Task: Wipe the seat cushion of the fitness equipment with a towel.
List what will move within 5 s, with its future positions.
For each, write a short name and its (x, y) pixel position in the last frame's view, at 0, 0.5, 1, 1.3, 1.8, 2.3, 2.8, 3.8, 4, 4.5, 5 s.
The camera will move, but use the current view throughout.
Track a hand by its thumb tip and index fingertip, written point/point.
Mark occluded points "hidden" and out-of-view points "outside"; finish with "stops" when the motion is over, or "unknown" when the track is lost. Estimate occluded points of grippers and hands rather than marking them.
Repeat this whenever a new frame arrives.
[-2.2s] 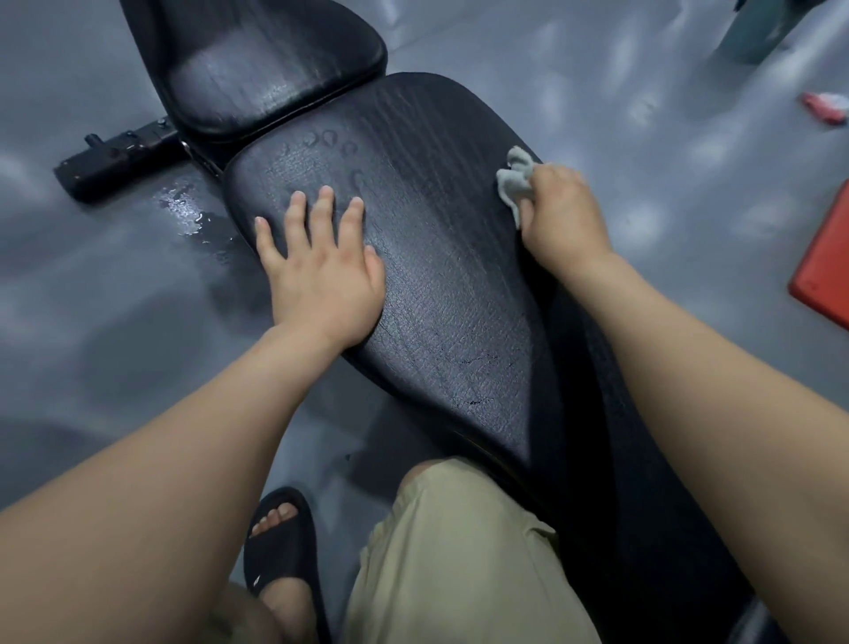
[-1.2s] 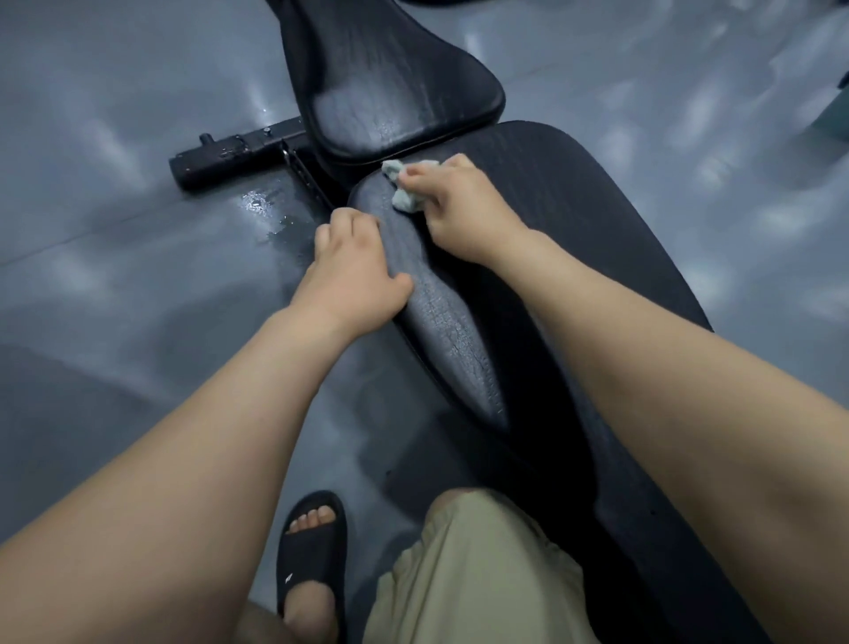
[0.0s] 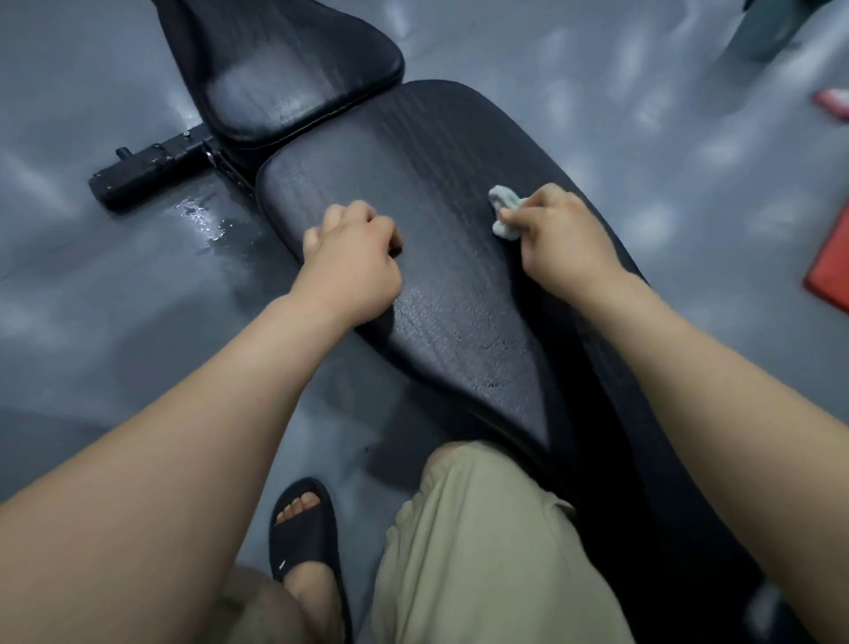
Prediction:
small pale green towel: (504, 212) (482, 311) (437, 339) (392, 230) (380, 328) (505, 395) (503, 335) (560, 270) (554, 314) (574, 283) (610, 275)
left hand: (379, 253)/(397, 243) (382, 273)/(404, 245) (361, 284)/(346, 226) (355, 287)/(324, 222) (348, 290)/(322, 242) (409, 303)/(427, 275) (436, 309)/(447, 279) (490, 312)/(518, 275) (530, 340)/(533, 274) (543, 352)/(530, 280) (581, 338)/(583, 248)
right hand: (506, 227)/(497, 230) (485, 315)/(474, 289) (444, 348)/(451, 332) (401, 228)/(399, 225) (386, 339)/(396, 327) (510, 433)/(516, 404) (514, 357)/(506, 332) (576, 285)/(560, 269) (555, 329)/(545, 305) (579, 302)/(562, 283) (623, 297)/(600, 280)

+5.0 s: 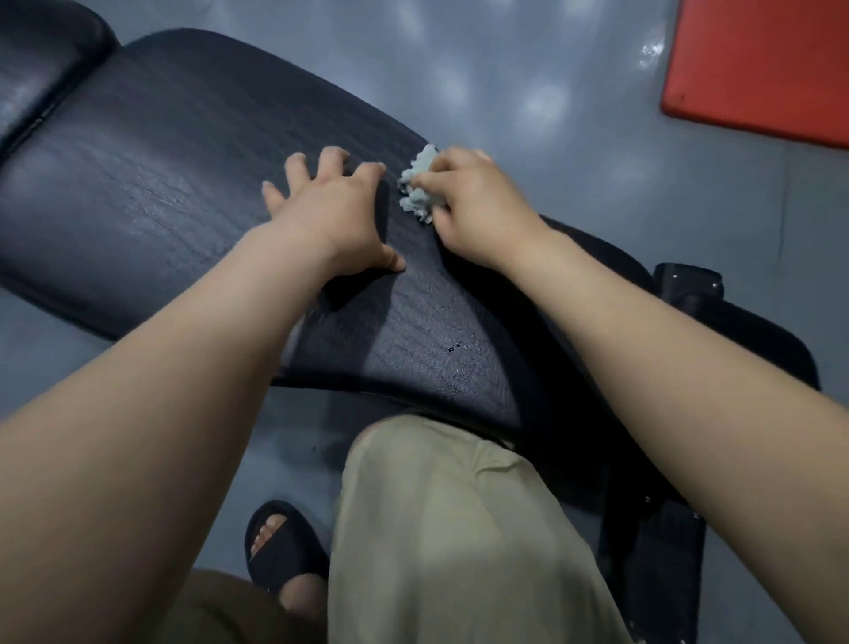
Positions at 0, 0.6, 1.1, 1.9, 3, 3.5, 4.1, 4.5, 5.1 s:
small pale green towel: (419, 185) (405, 145) (333, 95) (497, 202) (565, 238) (537, 246) (468, 203) (447, 304) (568, 259)
left hand: (412, 263)/(380, 166) (407, 254)/(374, 174) (405, 252)/(373, 169) (404, 250)/(371, 171) (394, 241)/(368, 180) (391, 239)/(369, 184) (385, 238)/(367, 186) stops
right hand: (438, 203)/(416, 193) (431, 162)/(400, 151) (354, 98)/(326, 98) (528, 208)/(485, 198) (594, 261)/(562, 227) (559, 278)/(533, 244) (485, 217)/(467, 203) (472, 322)/(437, 306) (586, 274)/(562, 256)

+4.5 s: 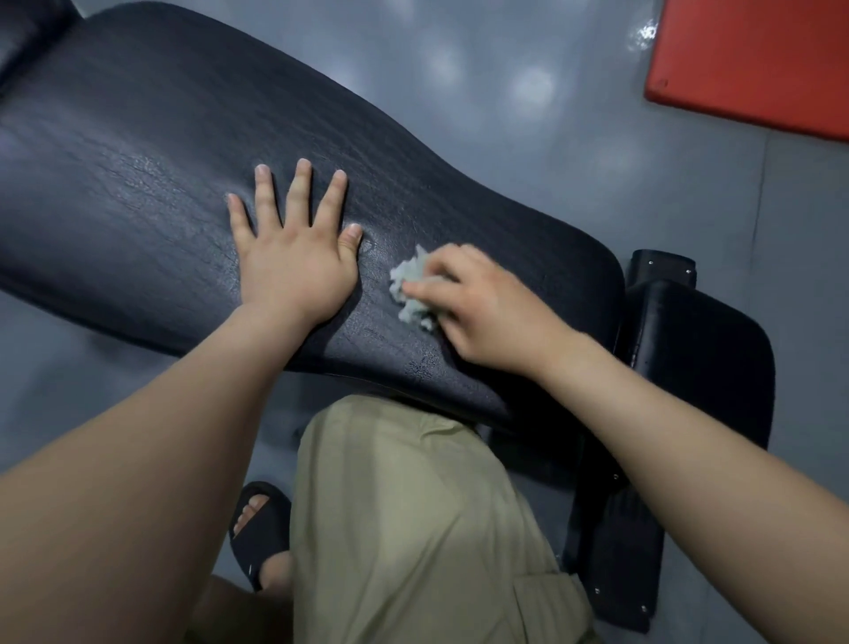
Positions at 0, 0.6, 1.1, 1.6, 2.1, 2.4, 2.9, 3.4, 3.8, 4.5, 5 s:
small pale green towel: (414, 288) (534, 245) (541, 263) (566, 246) (573, 243) (572, 240) (465, 358) (415, 357) (416, 375) (314, 357) (418, 381)
left hand: (352, 222)/(334, 170) (357, 224)/(334, 174) (370, 239)/(360, 188) (403, 266)/(400, 220) (403, 266)/(399, 221) (403, 265)/(399, 220) (351, 283)/(357, 239) (346, 291)/(344, 248) (295, 309)/(293, 272) (247, 322)/(281, 280) (330, 334)/(350, 293)
right hand: (438, 306)/(405, 290) (551, 259)/(529, 241) (545, 272)/(535, 256) (580, 254)/(570, 233) (588, 257)/(576, 236) (595, 252)/(573, 237) (486, 374)/(456, 359) (445, 377)/(412, 372) (442, 397)/(411, 390) (345, 375)/(325, 375) (441, 413)/(426, 408)

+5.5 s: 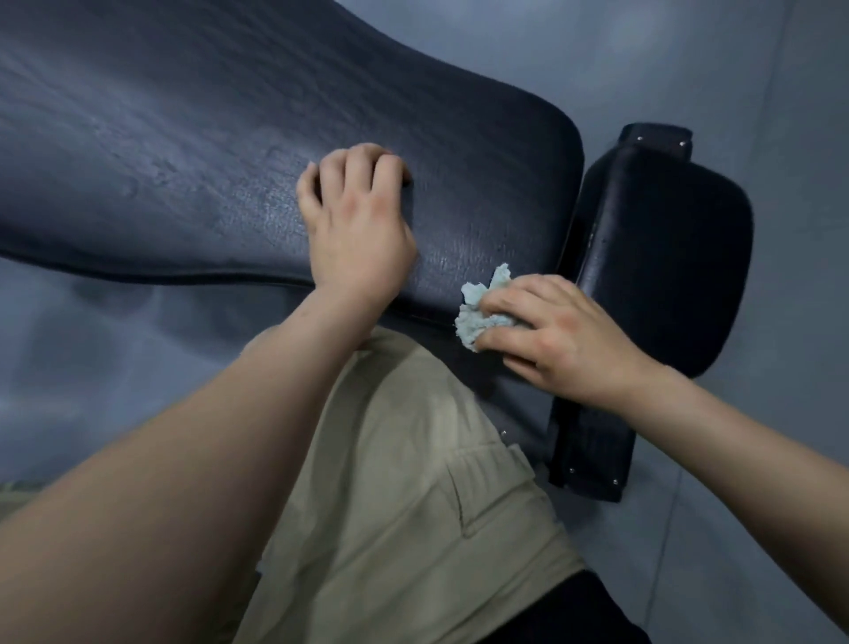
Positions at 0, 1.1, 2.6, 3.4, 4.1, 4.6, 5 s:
small pale green towel: (482, 309) (466, 156) (540, 200) (518, 198) (553, 103) (560, 214) (519, 253)
left hand: (380, 216)/(394, 182) (384, 210)/(392, 182) (448, 184)/(448, 171) (445, 194)/(445, 168) (444, 191)/(443, 166) (443, 190)/(440, 169) (439, 195)/(445, 173)
right hand: (498, 345)/(485, 339) (503, 187)/(474, 185) (569, 215)/(551, 213) (555, 208)/(532, 209) (588, 133)/(572, 114) (576, 244)/(573, 228) (540, 274)/(528, 258)

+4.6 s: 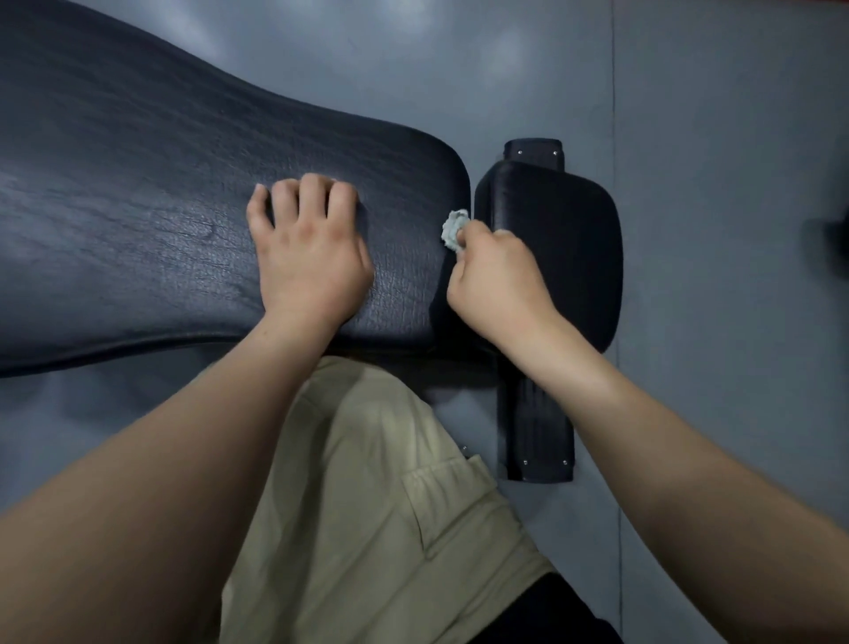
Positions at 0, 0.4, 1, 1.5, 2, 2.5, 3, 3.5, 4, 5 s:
small pale green towel: (455, 231) (424, 273) (258, 273) (205, 277) (213, 321) (231, 268) (469, 262) (506, 216) (502, 227) (534, 160)
left hand: (341, 226)/(335, 206) (338, 231)/(341, 210) (138, 261)/(129, 220) (130, 274)/(117, 230) (112, 277)/(116, 228) (128, 263)/(138, 226) (413, 211)/(419, 190) (463, 207)/(463, 185) (461, 208)/(456, 192) (461, 208)/(456, 190)
right hand: (474, 256)/(469, 242) (446, 288)/(433, 276) (291, 278)/(263, 274) (242, 275)/(215, 281) (262, 307)/(244, 321) (273, 273)/(255, 278) (483, 277)/(483, 271) (507, 222)/(501, 216) (505, 233)/(494, 230) (551, 164)/(538, 164)

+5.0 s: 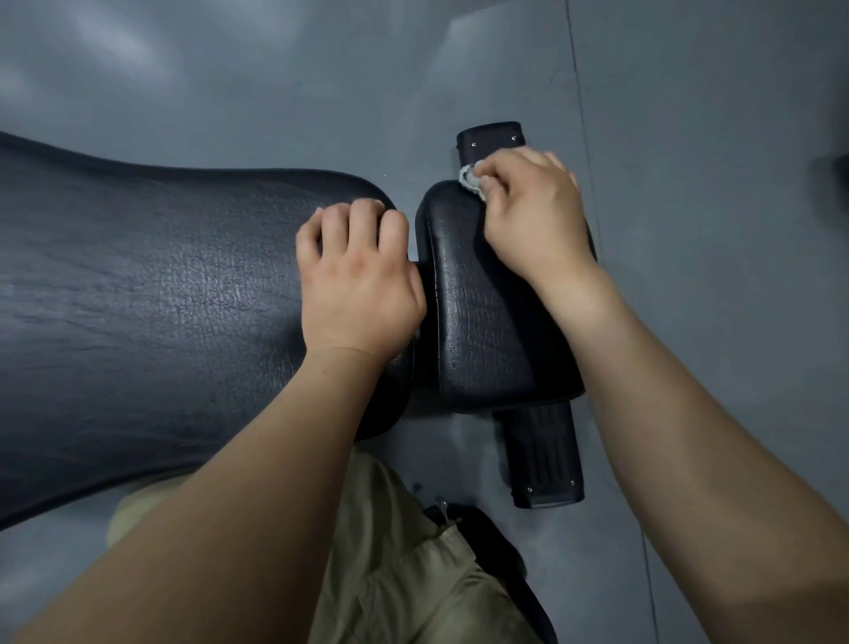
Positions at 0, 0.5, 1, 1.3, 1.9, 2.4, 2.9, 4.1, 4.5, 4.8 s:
small pale green towel: (472, 179) (547, 181) (551, 194) (436, 224) (533, 212) (559, 223) (565, 199) (543, 316) (534, 266) (489, 300)
right hand: (492, 181)/(479, 182) (565, 190)/(551, 189) (568, 212)/(549, 192) (465, 248)/(433, 231) (558, 236)/(528, 220) (585, 249)/(558, 230) (585, 226)/(554, 211) (568, 336)/(559, 299) (566, 289)/(543, 260) (524, 315)/(496, 301)

